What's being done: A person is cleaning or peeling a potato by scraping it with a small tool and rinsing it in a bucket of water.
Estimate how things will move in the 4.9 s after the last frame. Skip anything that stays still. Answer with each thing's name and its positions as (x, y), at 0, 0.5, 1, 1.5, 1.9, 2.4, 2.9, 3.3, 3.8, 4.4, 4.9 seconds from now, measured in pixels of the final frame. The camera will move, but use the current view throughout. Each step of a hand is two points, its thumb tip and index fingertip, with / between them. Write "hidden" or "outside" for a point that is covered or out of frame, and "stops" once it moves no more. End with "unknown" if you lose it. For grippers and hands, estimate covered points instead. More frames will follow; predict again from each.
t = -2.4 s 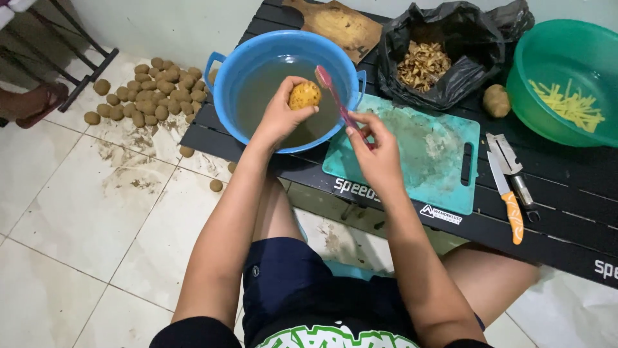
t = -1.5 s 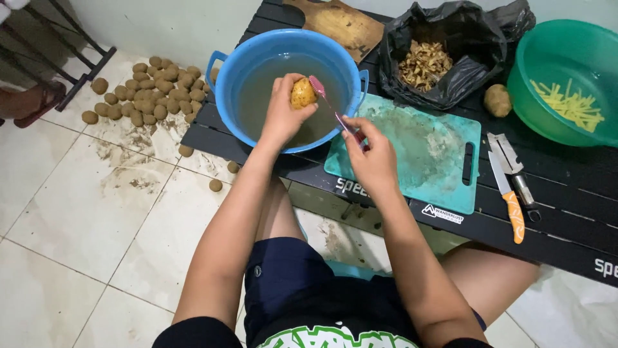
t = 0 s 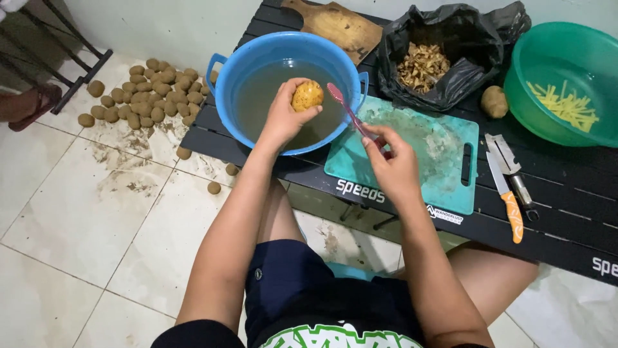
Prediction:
wet yellow potato: (307, 96) (307, 97) (306, 98) (306, 98) (308, 97) (303, 91) (291, 95) (290, 92) (288, 91) (289, 99) (296, 107)
pink toothbrush: (355, 120) (355, 120) (349, 121) (345, 123) (356, 105) (356, 104) (343, 127) (340, 132) (330, 139) (328, 129) (347, 127)
left hand: (323, 112)/(309, 83) (322, 115)/(310, 84) (319, 117)/(311, 85) (320, 115)/(312, 82) (320, 115)/(298, 77) (318, 103)/(292, 81) (285, 77)/(286, 86) (286, 75)/(278, 81) (284, 74)/(276, 85) (287, 73)/(277, 90) (306, 84)/(289, 95)
right hand: (365, 142)/(363, 128) (363, 142)/(361, 129) (361, 141)/(359, 130) (355, 140)/(353, 126) (366, 129)/(365, 113) (363, 123)/(366, 107) (350, 149)/(351, 130) (349, 153)/(347, 138) (337, 154)/(335, 139) (341, 144)/(337, 131) (365, 139)/(360, 128)

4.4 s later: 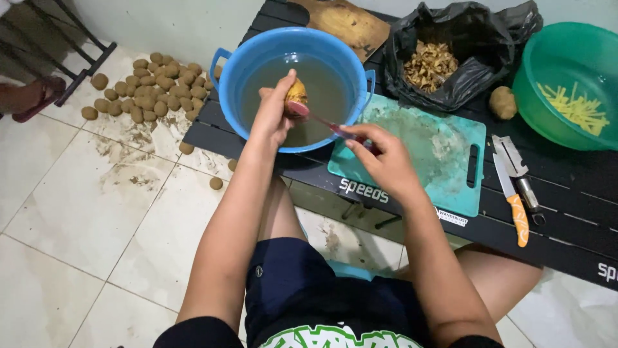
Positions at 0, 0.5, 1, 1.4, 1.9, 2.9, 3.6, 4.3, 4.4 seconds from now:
wet yellow potato: (295, 96) (302, 104) (308, 105) (311, 107) (309, 106) (298, 98) (291, 112) (282, 80) (289, 83)
pink toothbrush: (334, 128) (354, 125) (352, 128) (338, 124) (350, 123) (353, 123) (339, 115) (348, 91) (354, 96)
left hand: (294, 68)/(282, 86) (313, 81)/(295, 91) (318, 80)/(304, 95) (322, 86)/(307, 97) (317, 83)/(305, 95) (298, 71)/(296, 92) (305, 129)/(286, 101) (280, 69)/(267, 79) (296, 71)/(278, 79)
right hand: (348, 143)/(343, 130) (372, 138)/(368, 127) (369, 137)/(364, 128) (350, 134)/(347, 123) (363, 135)/(360, 123) (365, 136)/(364, 120) (355, 126)/(344, 117) (361, 106)/(356, 104) (366, 112)/(358, 108)

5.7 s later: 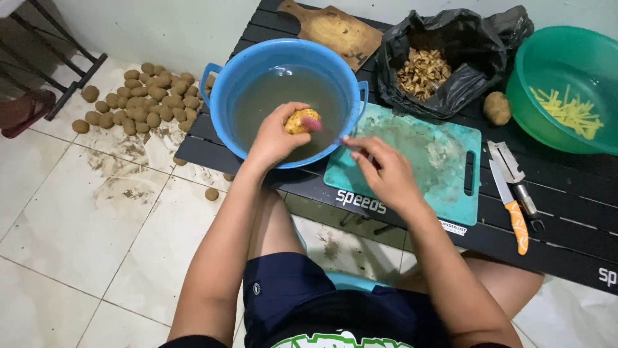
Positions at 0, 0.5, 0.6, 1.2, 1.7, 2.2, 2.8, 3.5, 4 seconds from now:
wet yellow potato: (302, 122) (301, 117) (302, 118) (303, 119) (302, 118) (306, 121) (302, 118) (297, 113) (294, 111)
pink toothbrush: (341, 141) (351, 128) (341, 145) (335, 147) (342, 139) (341, 136) (347, 124) (341, 133) (338, 140)
left hand: (311, 141)/(309, 108) (303, 140)/(300, 103) (304, 140)/(298, 101) (307, 138)/(293, 94) (314, 136)/(296, 94) (304, 141)/(308, 106) (306, 138)/(298, 104) (311, 131)/(295, 102) (304, 118)/(292, 104)
right hand: (353, 156)/(344, 142) (361, 151)/(356, 136) (347, 162)/(341, 147) (337, 162)/(334, 149) (348, 155)/(345, 143) (351, 151)/(345, 142) (354, 142)/(351, 130) (347, 150)/(344, 136) (341, 156)/(338, 140)

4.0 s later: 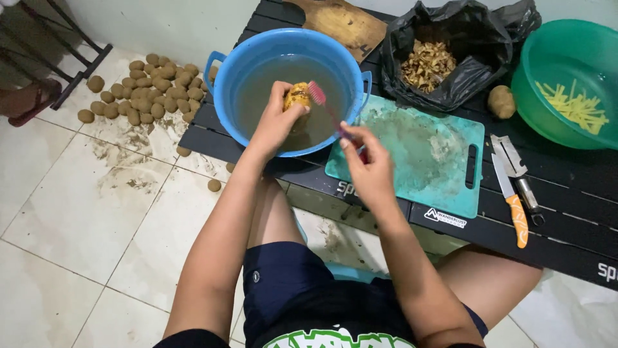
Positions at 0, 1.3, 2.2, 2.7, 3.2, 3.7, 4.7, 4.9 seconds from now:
pink toothbrush: (340, 128) (328, 118) (334, 123) (332, 117) (337, 127) (335, 123) (335, 128) (339, 122)
left hand: (307, 106)/(295, 93) (306, 106)/(296, 92) (307, 107)/(297, 92) (307, 106)/(299, 95) (304, 106)/(297, 94) (308, 108)/(301, 97) (308, 110)/(301, 99) (313, 113)/(305, 100)
right hand: (342, 144)/(341, 128) (332, 135)/(329, 122) (337, 139)/(336, 126) (336, 132)/(333, 120) (339, 145)/(338, 133) (338, 139)/(336, 126) (340, 140)/(336, 128) (344, 135)/(341, 123)

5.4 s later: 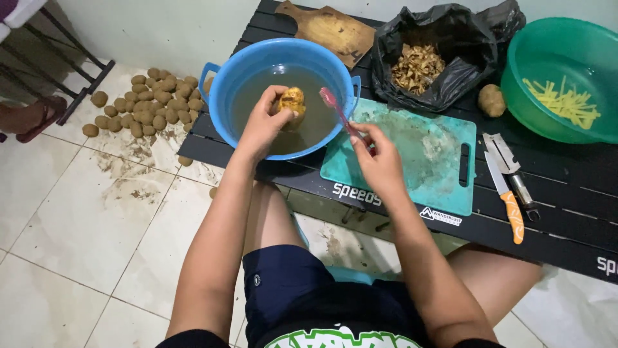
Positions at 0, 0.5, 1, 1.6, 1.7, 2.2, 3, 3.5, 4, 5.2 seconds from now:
wet yellow potato: (292, 103) (265, 98) (290, 117) (295, 100) (292, 104) (295, 112) stops
pink toothbrush: (347, 124) (313, 127) (346, 101) (342, 102) (337, 115) (313, 111) (325, 131) (328, 127) (324, 128) (331, 124)
left hand: (292, 113)/(290, 93) (286, 111)/(258, 90) (295, 135)/(286, 106) (289, 89)/(302, 86) (284, 92)/(296, 91) (286, 90)/(296, 91) (284, 90)/(297, 86) (291, 94)/(304, 92) (286, 92)/(299, 91) (282, 92)/(296, 95)
right hand: (354, 140)/(351, 126) (316, 127)/(317, 126) (358, 122)/(354, 99) (350, 122)/(347, 102) (347, 133)/(341, 113) (322, 129)/(314, 118) (331, 146)/(324, 132) (335, 143)/(329, 129) (333, 144)/(326, 133) (336, 138)/(333, 127)

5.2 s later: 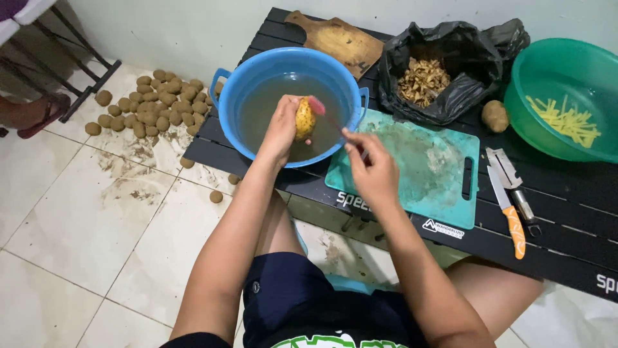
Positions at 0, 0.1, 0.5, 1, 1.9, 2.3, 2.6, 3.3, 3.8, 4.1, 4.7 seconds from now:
wet yellow potato: (304, 118) (306, 121) (303, 113) (302, 114) (294, 115) (294, 115) (298, 114) (290, 111) (294, 115) (294, 115) (350, 99)
pink toothbrush: (341, 132) (339, 133) (347, 132) (329, 121) (331, 129) (334, 132) (337, 131) (331, 149) (334, 125) (346, 125) (451, 169)
left hand: (293, 99)/(307, 102) (298, 100)/(310, 106) (297, 94)/(298, 97) (298, 87)/(311, 107) (288, 94)/(303, 106) (288, 91)/(302, 107) (292, 91)/(300, 106) (290, 87)/(295, 99) (290, 89)/(305, 104) (291, 88)/(306, 105) (365, 113)/(351, 78)
right hand: (346, 147)/(343, 136) (343, 147)/(340, 137) (351, 148)/(351, 135) (335, 140)/(334, 130) (337, 146)/(335, 134) (340, 147)/(336, 135) (344, 147)/(340, 135) (340, 162)/(334, 151) (339, 140)/(336, 129) (351, 143)/(349, 132) (455, 199)/(447, 179)

